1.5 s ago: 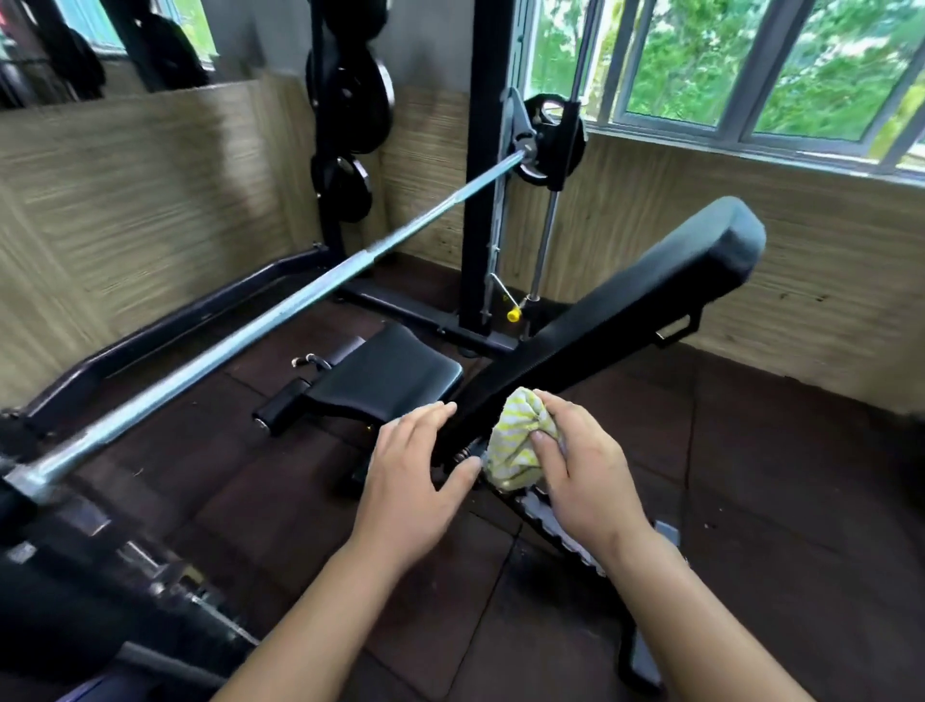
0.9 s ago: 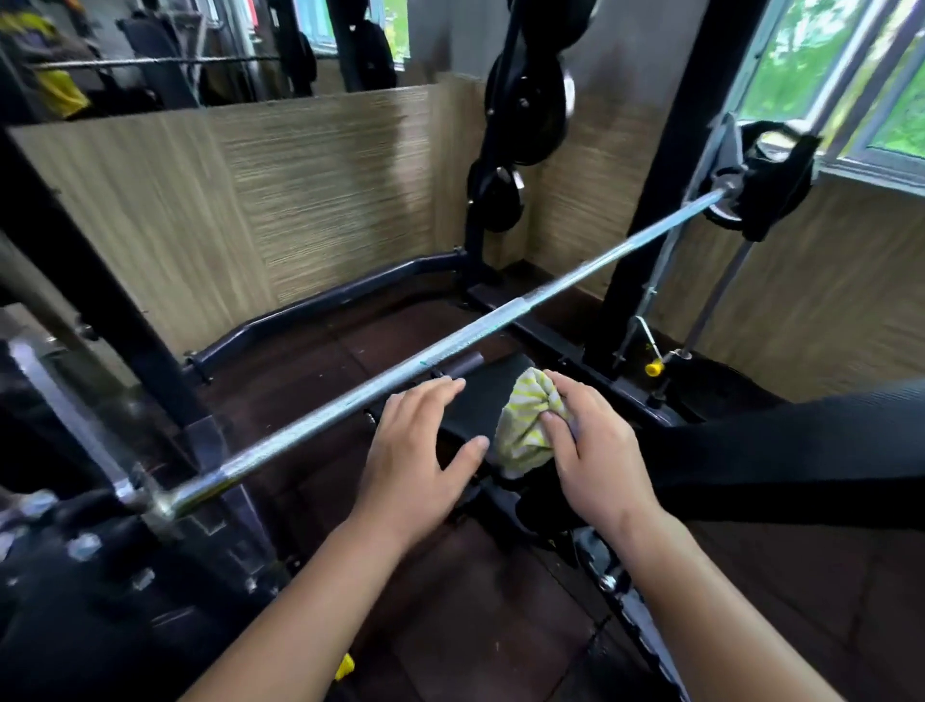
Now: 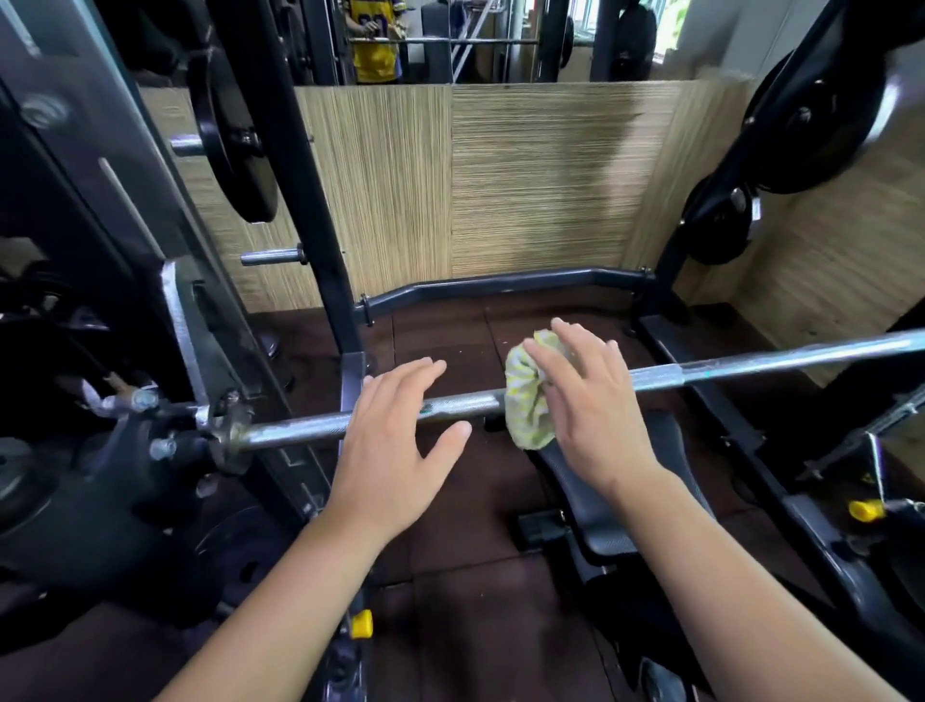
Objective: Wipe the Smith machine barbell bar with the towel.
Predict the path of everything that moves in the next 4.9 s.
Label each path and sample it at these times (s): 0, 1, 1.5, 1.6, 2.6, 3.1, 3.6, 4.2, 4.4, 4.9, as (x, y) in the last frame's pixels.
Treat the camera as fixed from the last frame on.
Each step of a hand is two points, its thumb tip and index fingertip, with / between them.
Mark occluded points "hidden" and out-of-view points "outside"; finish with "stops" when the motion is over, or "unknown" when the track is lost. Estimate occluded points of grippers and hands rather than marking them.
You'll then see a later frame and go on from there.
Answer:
yellow and white striped towel: (530, 391) (350, 419) (345, 425) (327, 420) (422, 417) (473, 407) (601, 390) (629, 387) stops
left hand: (459, 422)/(442, 364) (311, 471)/(292, 402) (299, 482)/(268, 409) (290, 485)/(256, 411) (315, 444)/(320, 405) (373, 426)/(379, 394) (392, 423)/(400, 394) (402, 425)/(405, 394) (403, 424)/(406, 393) (365, 430)/(368, 398)
right hand: (558, 390)/(536, 349) (357, 434)/(349, 396) (339, 432)/(341, 393) (309, 440)/(301, 397) (434, 418)/(426, 381) (472, 411)/(462, 372) (607, 386)/(604, 356) (633, 387)/(639, 356) (620, 382)/(620, 355) (634, 377)/(640, 354)

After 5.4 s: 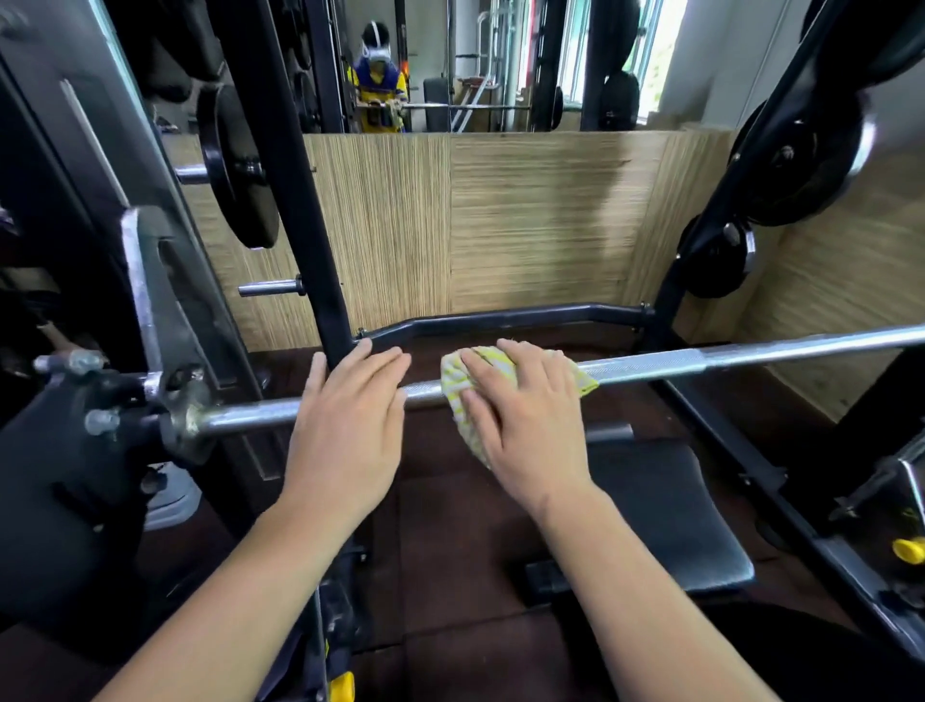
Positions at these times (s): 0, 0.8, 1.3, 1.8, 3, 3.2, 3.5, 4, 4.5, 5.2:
yellow and white striped towel: (483, 394) (493, 405) (590, 393) (522, 401) (321, 424) (379, 416) (321, 429) (482, 404) (538, 399) (551, 395)
left hand: (398, 388)/(403, 357) (412, 399)/(412, 370) (411, 401)/(413, 369) (371, 427)/(379, 385) (264, 437)/(259, 389) (257, 441)/(262, 390) (266, 434)/(262, 388) (333, 423)/(330, 387) (387, 412)/(386, 380) (422, 410)/(418, 378)
right hand: (479, 387)/(479, 352) (500, 401)/(501, 358) (594, 387)/(605, 341) (525, 403)/(536, 355) (322, 423)/(312, 374) (385, 415)/(382, 370) (314, 428)/(307, 375) (481, 395)/(487, 353) (546, 388)/(550, 348) (574, 389)/(574, 345)

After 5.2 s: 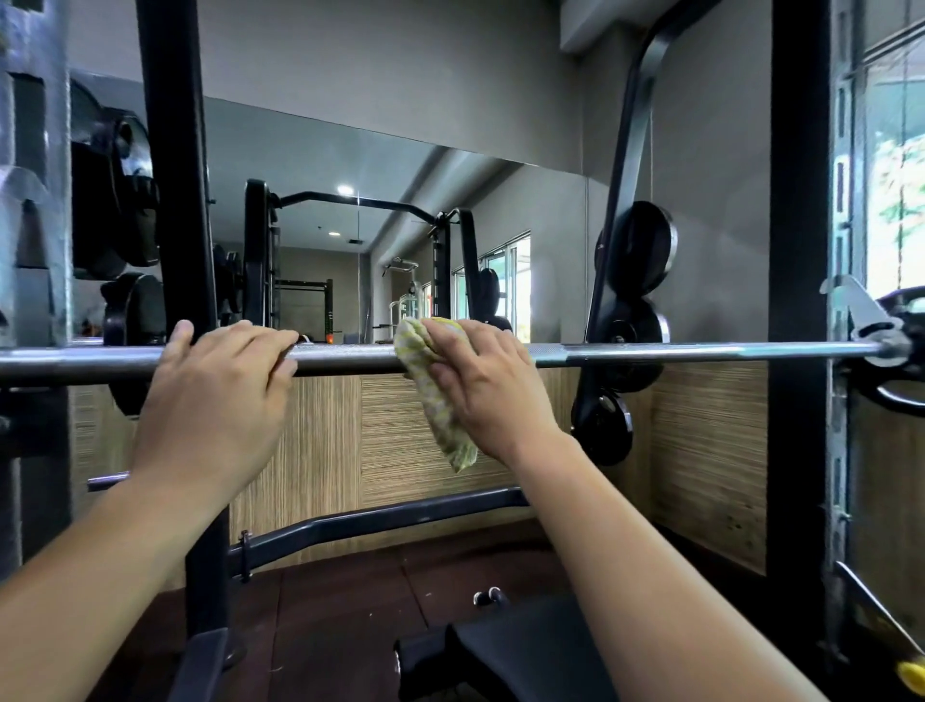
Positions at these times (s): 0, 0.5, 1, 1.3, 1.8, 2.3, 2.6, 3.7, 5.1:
yellow and white striped towel: (431, 379) (506, 377) (577, 366) (543, 360) (586, 350) (620, 352) (604, 348) (695, 354) (700, 348)
left hand: (281, 358)/(282, 338) (307, 358)/(302, 341) (343, 357)/(344, 346) (385, 354)/(373, 358) (516, 360)/(508, 349) (573, 346)/(567, 345) (594, 344)/(588, 348) (644, 320)/(633, 316) (686, 324)/(669, 322)
right hand: (450, 361)/(444, 322) (505, 352)/(502, 322) (585, 343)/(578, 331) (549, 351)/(539, 334) (590, 341)/(580, 337) (627, 335)/(623, 337) (611, 347)/(609, 337) (697, 338)/(698, 337) (702, 340)/(697, 341)

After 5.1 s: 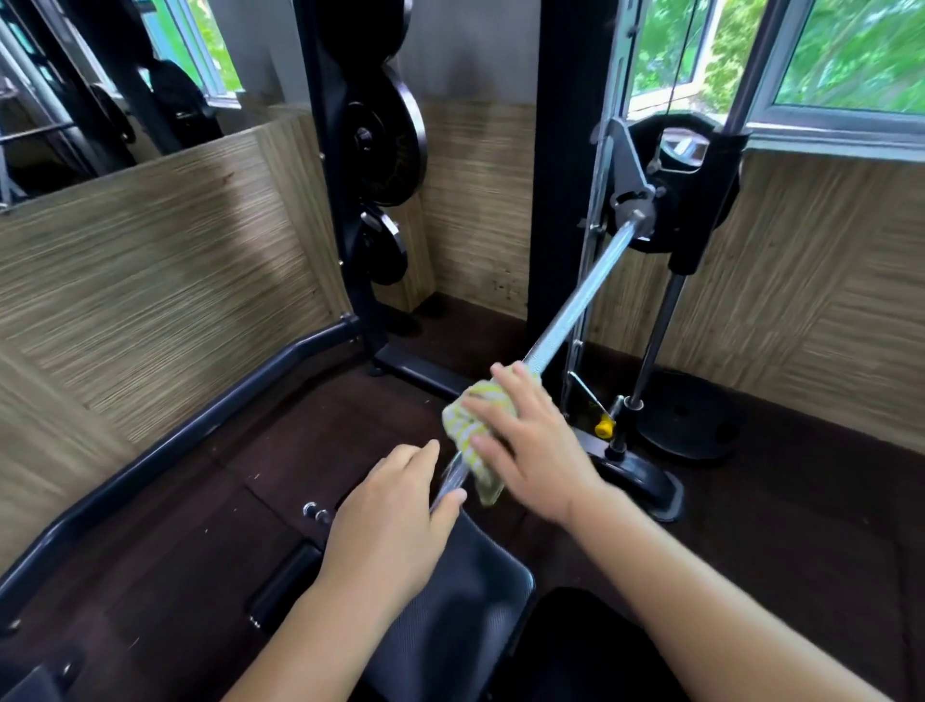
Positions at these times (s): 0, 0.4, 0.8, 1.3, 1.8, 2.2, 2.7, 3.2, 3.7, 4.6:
yellow and white striped towel: (478, 430) (516, 382) (524, 365) (563, 313) (555, 322) (583, 278) (594, 270) (570, 298) (553, 322) (507, 392)
left hand: (462, 477)/(437, 425) (496, 445)/(473, 391) (524, 411)/(506, 366) (548, 367)/(534, 321) (561, 349)/(547, 307) (565, 339)/(551, 300) (556, 345)/(542, 307) (558, 349)/(543, 312) (546, 362)/(530, 324) (500, 440)/(479, 398)
right hand: (480, 429)/(473, 395) (520, 368)/(512, 347) (526, 359)/(516, 338) (567, 296)/(560, 284) (559, 307)/(551, 294) (581, 280)/(587, 256) (589, 270)/(605, 246) (568, 283)/(563, 270) (552, 300)/(547, 290) (509, 386)/(496, 365)

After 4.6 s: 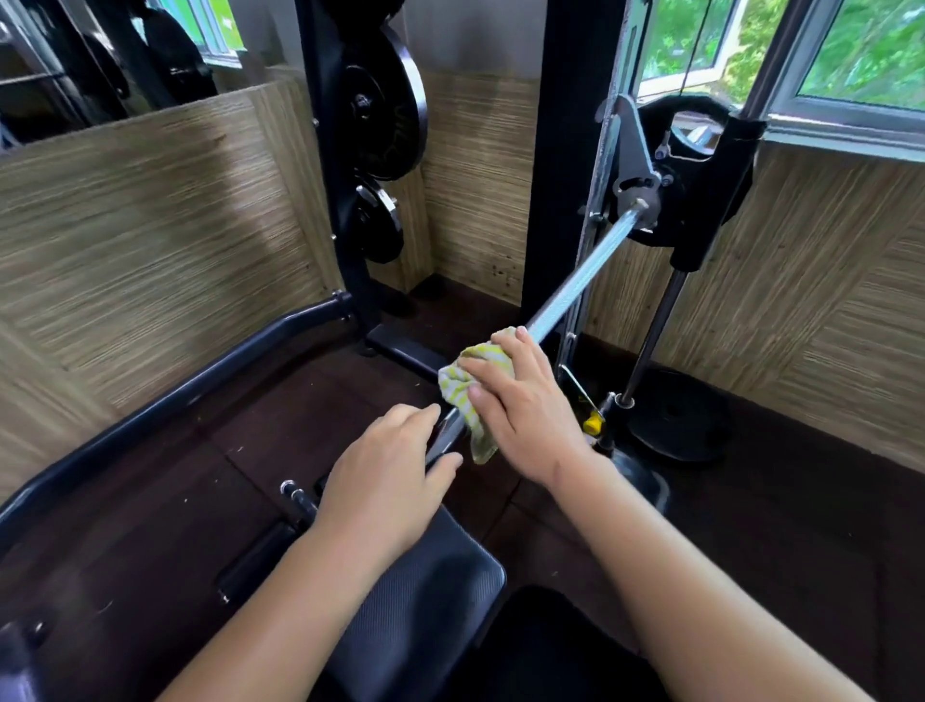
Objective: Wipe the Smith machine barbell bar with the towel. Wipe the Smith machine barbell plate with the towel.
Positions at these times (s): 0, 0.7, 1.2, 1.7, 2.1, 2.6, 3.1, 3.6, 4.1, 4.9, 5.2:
yellow and white striped towel: (474, 391) (377, 509) (304, 604) outside (235, 694) outside outside outside outside hidden hidden
left hand: (458, 446)/(441, 398) (317, 611)/(314, 543) outside outside outside outside outside unknown
right hand: (476, 385)/(465, 361) (384, 509)/(381, 457) (304, 609)/(305, 541) outside/(201, 663) outside/(218, 644) outside/(195, 664) outside outside unknown

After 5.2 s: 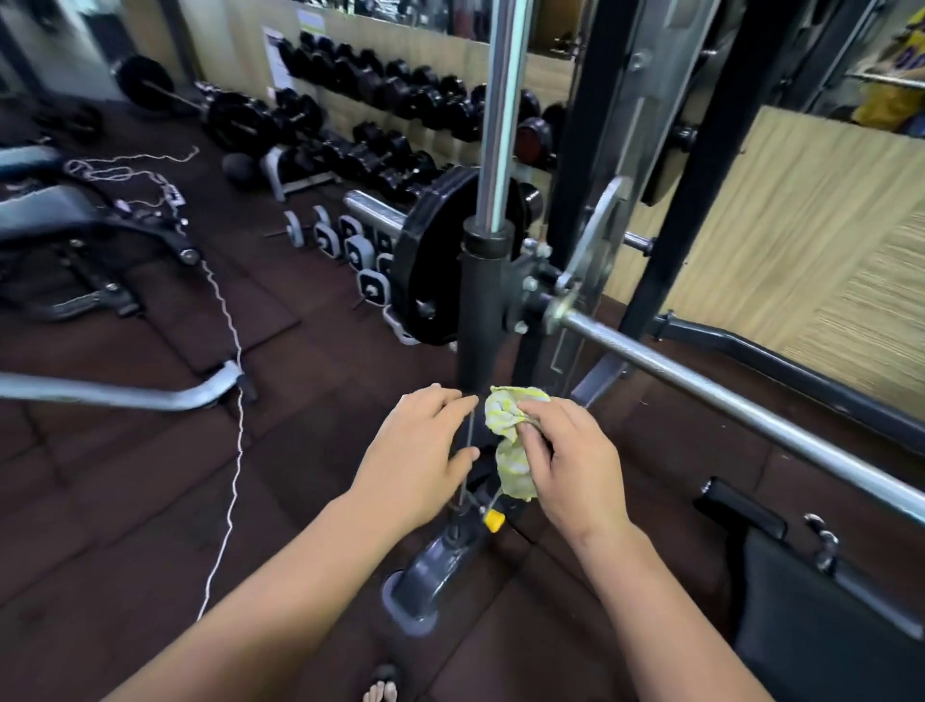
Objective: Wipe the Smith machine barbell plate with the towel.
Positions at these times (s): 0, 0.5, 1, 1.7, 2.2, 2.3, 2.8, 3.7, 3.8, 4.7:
yellow and white striped towel: (515, 434) (365, 407) (276, 314) (334, 219) (373, 194) (381, 203) (364, 201) (389, 220) (392, 223) (363, 201)
left hand: (472, 447)/(470, 390) (326, 412)/(324, 361) (238, 319)/(249, 279) (322, 232)/(333, 201) (351, 207)/(366, 181) (352, 206)/(368, 182) (344, 208)/(362, 189) stops
right hand: (528, 429)/(517, 407) (372, 398)/(362, 376) (288, 309)/(284, 291) (344, 216)/(347, 198) (380, 197)/(382, 180) (384, 208)/(391, 191) (358, 205)/(372, 188) (387, 207)/(409, 210) (393, 203)/(412, 215) (357, 202)/(379, 189)

